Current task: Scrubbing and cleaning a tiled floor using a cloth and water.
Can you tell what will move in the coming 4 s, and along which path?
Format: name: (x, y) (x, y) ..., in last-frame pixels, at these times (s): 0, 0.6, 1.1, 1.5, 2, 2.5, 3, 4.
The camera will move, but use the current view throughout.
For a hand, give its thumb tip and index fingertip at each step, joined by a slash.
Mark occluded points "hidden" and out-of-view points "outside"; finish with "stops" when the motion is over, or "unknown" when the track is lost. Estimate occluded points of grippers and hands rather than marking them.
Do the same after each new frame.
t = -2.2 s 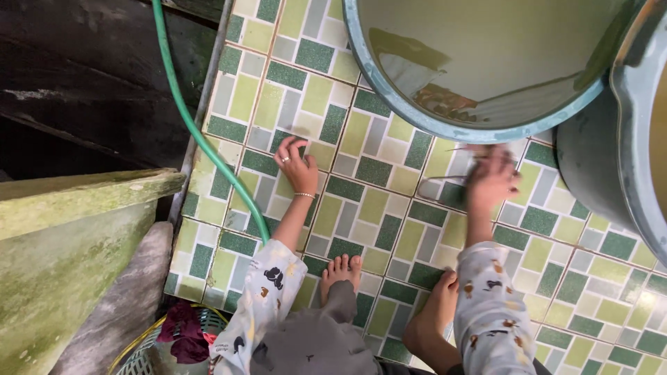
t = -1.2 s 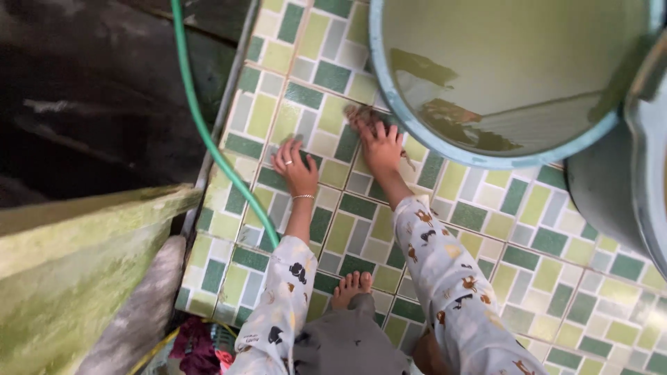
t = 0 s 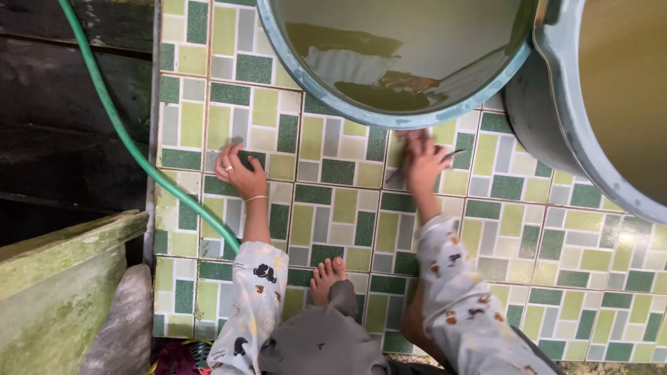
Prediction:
small brownish scrubbing cloth: (413, 146) (344, 136) (291, 115) (279, 85) (239, 7) outside outside outside
left hand: (250, 159)/(242, 148) (238, 162)/(224, 152) (241, 159)/(221, 147) (226, 139)/(202, 126) (196, 75)/(175, 57) (177, 77)/(161, 65) (177, 84)/(164, 71) (176, 82)/(164, 71)
right hand: (411, 150)/(409, 132) (337, 163)/(343, 131) (289, 146)/(282, 119) (274, 107)/(271, 83) (236, 28)/outside outside outside outside

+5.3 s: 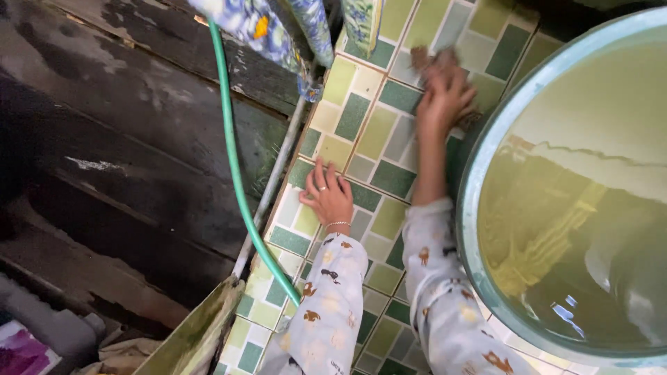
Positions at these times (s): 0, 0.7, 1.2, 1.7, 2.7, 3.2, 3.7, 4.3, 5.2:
small brownish scrubbing cloth: (434, 65) (391, 199) (312, 220) (351, 239) (322, 311) (319, 204) (283, 326) (289, 246) (259, 310)
green water hose: (270, 260) (270, 260) (270, 260) (283, 291) (291, 303) (286, 301) (287, 295) (220, 304) (229, 339)
left hand: (339, 178)/(330, 164) (327, 224)/(316, 206) (293, 331)/(284, 320) (284, 370)/(278, 362) outside/(268, 372) outside/(277, 367) (283, 369)/(265, 351) (213, 364)/(204, 351) outside
right hand: (431, 89)/(429, 67) (380, 214)/(380, 193) (302, 236)/(293, 220) (347, 250)/(349, 229) (332, 318)/(314, 312) (309, 219)/(313, 199) (287, 344)/(270, 330) (285, 261)/(284, 241) (263, 324)/(244, 316)

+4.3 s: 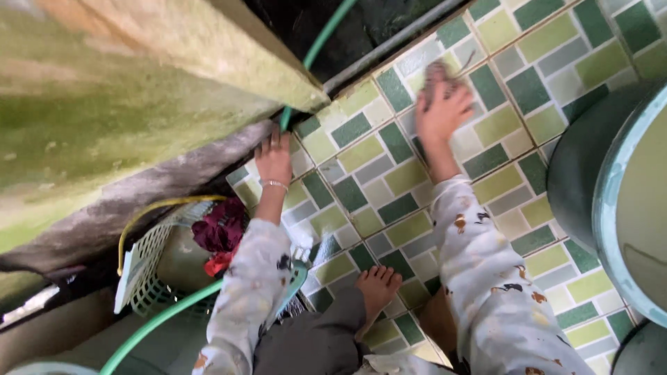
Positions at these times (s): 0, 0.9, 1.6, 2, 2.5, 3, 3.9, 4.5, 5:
small brownish scrubbing cloth: (440, 79) (387, 111) (303, 170) (330, 123) (314, 243) (477, 138) (418, 99) (488, 31) (381, 167)
green water hose: (283, 127) (286, 153) (293, 162) (296, 165) (290, 142) (275, 175) stops
left hand: (283, 152)/(285, 133) (281, 174)/(283, 149) (273, 184)/(277, 161) (269, 194)/(274, 169) (306, 177)/(305, 159) (362, 178)/(364, 151) (361, 164)/(361, 137) (359, 159)/(358, 130) (394, 161)/(401, 134)
right hand: (420, 95)/(440, 71) (372, 131)/(375, 106) (305, 200)/(293, 175) (332, 152)/(331, 121) (317, 268)/(302, 254) (474, 156)/(477, 132) (414, 113)/(416, 87) (468, 41)/(493, 19) (352, 189)/(349, 170)

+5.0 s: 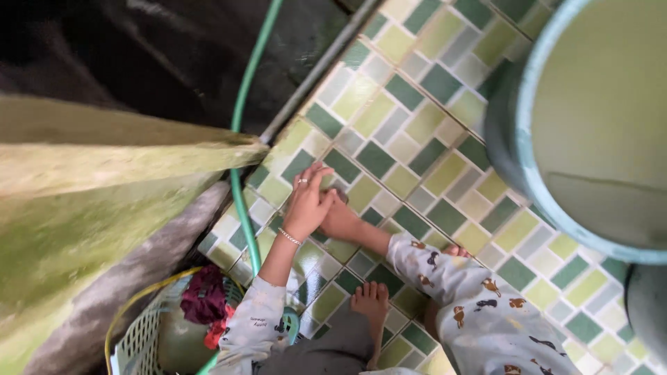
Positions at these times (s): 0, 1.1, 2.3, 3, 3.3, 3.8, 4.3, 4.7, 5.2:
small brownish scrubbing cloth: (336, 196) (448, 193) (449, 188) (371, 272) (354, 322) (374, 331) (343, 361) (372, 360) (410, 241)
left hand: (333, 193)/(330, 171) (469, 210)/(476, 185) (405, 248)/(410, 236) (312, 341)/(303, 349) outside outside outside outside (350, 356)/(337, 350)
right hand: (317, 223)/(308, 208) (426, 210)/(433, 183) (444, 208)/(437, 190) (384, 293)/(370, 273) (355, 357)/(337, 349) (381, 340)/(369, 336) (353, 373)/(335, 371) (387, 374)/(370, 370) (411, 248)/(404, 236)

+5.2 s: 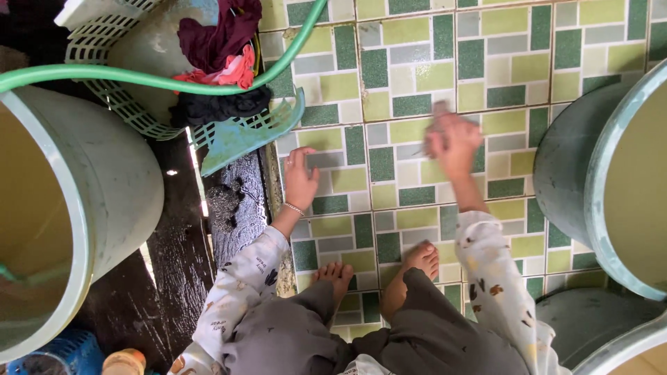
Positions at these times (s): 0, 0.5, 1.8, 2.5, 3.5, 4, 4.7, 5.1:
small brownish scrubbing cloth: (440, 125) (354, 172) (462, 77) (505, 209) (493, 229) (543, 234) (368, 247) (427, 210)
left hand: (314, 169)/(311, 151) (319, 176)/(317, 152) (347, 156)/(353, 128) (435, 185)/(447, 163) (432, 235)/(446, 219) (397, 258)/(408, 241) (315, 277)/(312, 259) (276, 269)/(272, 254)
right hand: (434, 133)/(441, 116) (349, 198)/(344, 171) (443, 88)/(466, 72) (483, 221)/(510, 204) (469, 236)/(480, 221) (515, 232)/(537, 227) (358, 265)/(356, 251) (412, 219)/(425, 206)

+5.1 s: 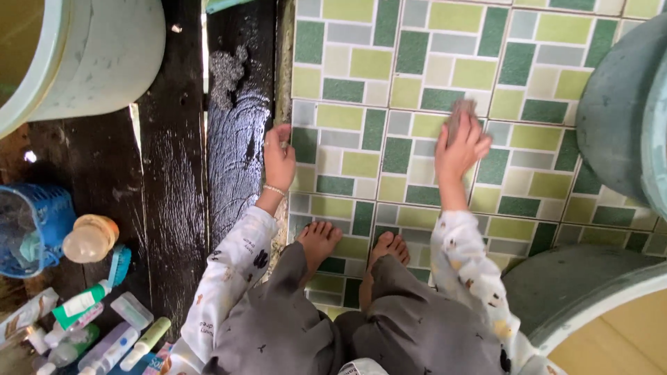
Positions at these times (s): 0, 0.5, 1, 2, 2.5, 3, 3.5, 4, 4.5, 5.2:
small brownish scrubbing cloth: (462, 118) (322, 146) (344, 157) (339, 157) (456, 160) (403, 141) (574, 189) (525, 136) (589, 184) (495, 134)
left hand: (288, 148)/(287, 128) (269, 147)/(267, 125) (266, 151)/(262, 130) (316, 139)/(318, 121) (339, 151)/(351, 131) (357, 155)/(372, 134) (382, 152)/(400, 131) (382, 148)/(397, 130) (379, 149)/(396, 127) (382, 147)/(399, 123)
right hand: (443, 128)/(461, 112) (319, 158)/(310, 141) (347, 174)/(336, 157) (338, 180)/(335, 161) (436, 169)/(453, 154) (392, 157)/(401, 134) (556, 186)/(579, 183) (505, 139)/(530, 124) (572, 182)/(597, 182) (472, 142)/(496, 132)

